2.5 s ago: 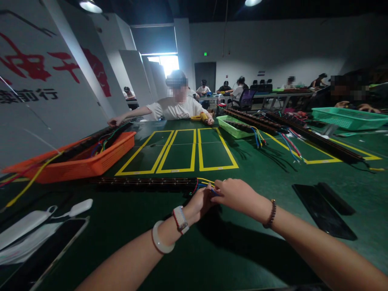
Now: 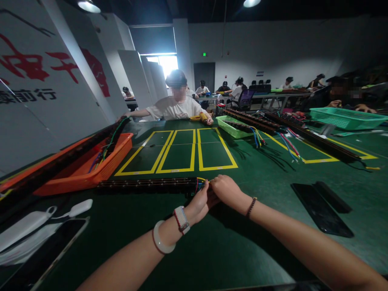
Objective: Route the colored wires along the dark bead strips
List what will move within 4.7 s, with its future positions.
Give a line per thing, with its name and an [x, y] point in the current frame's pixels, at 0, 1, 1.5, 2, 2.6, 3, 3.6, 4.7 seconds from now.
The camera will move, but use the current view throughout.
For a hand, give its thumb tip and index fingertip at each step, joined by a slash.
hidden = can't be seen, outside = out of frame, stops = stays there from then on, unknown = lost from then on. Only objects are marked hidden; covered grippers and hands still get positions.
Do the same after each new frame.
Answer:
right hand: [214, 186]/[214, 188] [219, 191]/[222, 190] [222, 179]/[224, 181] [218, 178]/[222, 178] [218, 193]/[225, 197] [220, 186]/[225, 185] [214, 188]/[222, 187] [225, 193]/[223, 198]

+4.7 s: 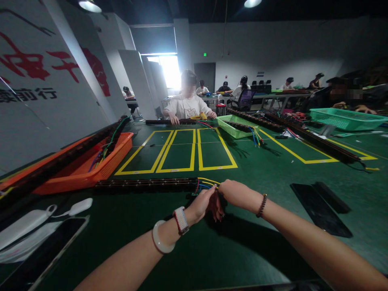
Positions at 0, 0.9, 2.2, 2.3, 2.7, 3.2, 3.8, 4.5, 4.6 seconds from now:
right hand: [225, 192]/[222, 197] [211, 182]/[209, 180] [210, 187]/[211, 187] [210, 186]/[211, 188] [214, 182]/[212, 188] [211, 186]/[209, 187] [215, 188]/[214, 187] [222, 181]/[222, 184] [222, 180]/[222, 182]

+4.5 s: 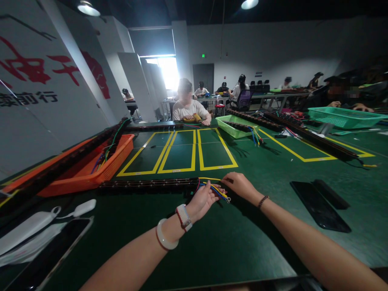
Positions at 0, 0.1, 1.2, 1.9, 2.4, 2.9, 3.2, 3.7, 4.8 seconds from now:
dark bead strip with yellow, blue and red wires: [160, 186] [160, 186] [160, 186] [161, 184] [161, 184] [160, 184] [160, 184] [161, 185] [158, 176]
left hand: [211, 181]/[219, 186] [211, 181]/[218, 186] [212, 181]/[220, 185] [212, 183]/[217, 187] [213, 182]/[216, 187] [218, 183]/[224, 195] [220, 185]/[225, 196] [221, 186]/[224, 197] [231, 202]/[220, 211]
right hand: [223, 180]/[223, 183] [223, 179]/[223, 181] [222, 186]/[229, 189] [220, 183]/[227, 186] [219, 203]/[215, 198] [222, 185]/[217, 184] [225, 190]/[222, 194] [223, 189]/[222, 193] [195, 172]/[193, 163]

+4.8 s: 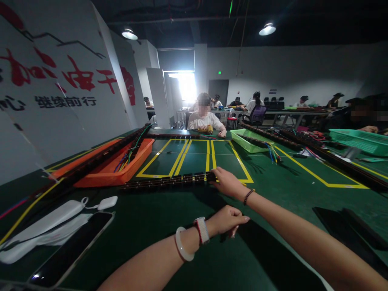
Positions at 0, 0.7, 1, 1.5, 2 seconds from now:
dark bead strip with yellow, blue and red wires: [177, 181] [257, 126] [258, 131] [253, 139] [253, 140]
right hand: [212, 182]/[211, 173] [268, 129]/[273, 124] [265, 134]/[273, 130] [260, 143]/[267, 139] [263, 144]/[266, 144]

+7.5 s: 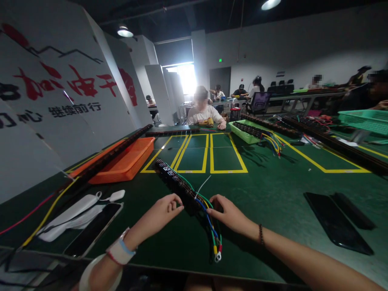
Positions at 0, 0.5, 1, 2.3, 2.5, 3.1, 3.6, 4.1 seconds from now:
left hand: [183, 207]/[183, 205] [183, 195]/[193, 184] [194, 196]/[193, 189] [185, 202]/[193, 185] [185, 201]/[193, 185] [186, 200]/[188, 189] stops
right hand: [208, 210]/[210, 205] [216, 211]/[209, 200] [227, 201]/[222, 195] [224, 189]/[225, 193] [223, 190]/[225, 195] [224, 186]/[217, 184] [223, 189]/[219, 191] [224, 190]/[217, 187]

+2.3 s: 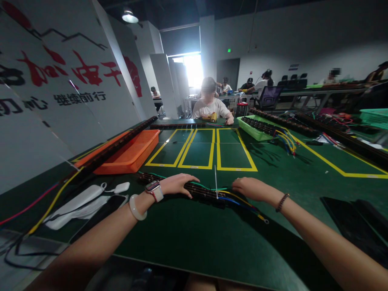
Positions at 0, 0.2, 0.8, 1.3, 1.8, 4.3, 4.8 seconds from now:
dark bead strip with green and other colored wires and a white zip tie: [194, 190] [194, 190] [194, 190] [195, 190] [194, 189] [187, 187] [186, 185]
left hand: [192, 199]/[200, 182] [192, 199]/[200, 182] [193, 198]/[194, 186] [194, 199]/[196, 185] [193, 199]/[197, 185] [242, 197]/[245, 196] [241, 195]/[240, 189]
right hand: [233, 189]/[233, 192] [233, 190]/[234, 195] [234, 186]/[226, 183] [232, 188]/[228, 190] [233, 189]/[226, 185] unknown

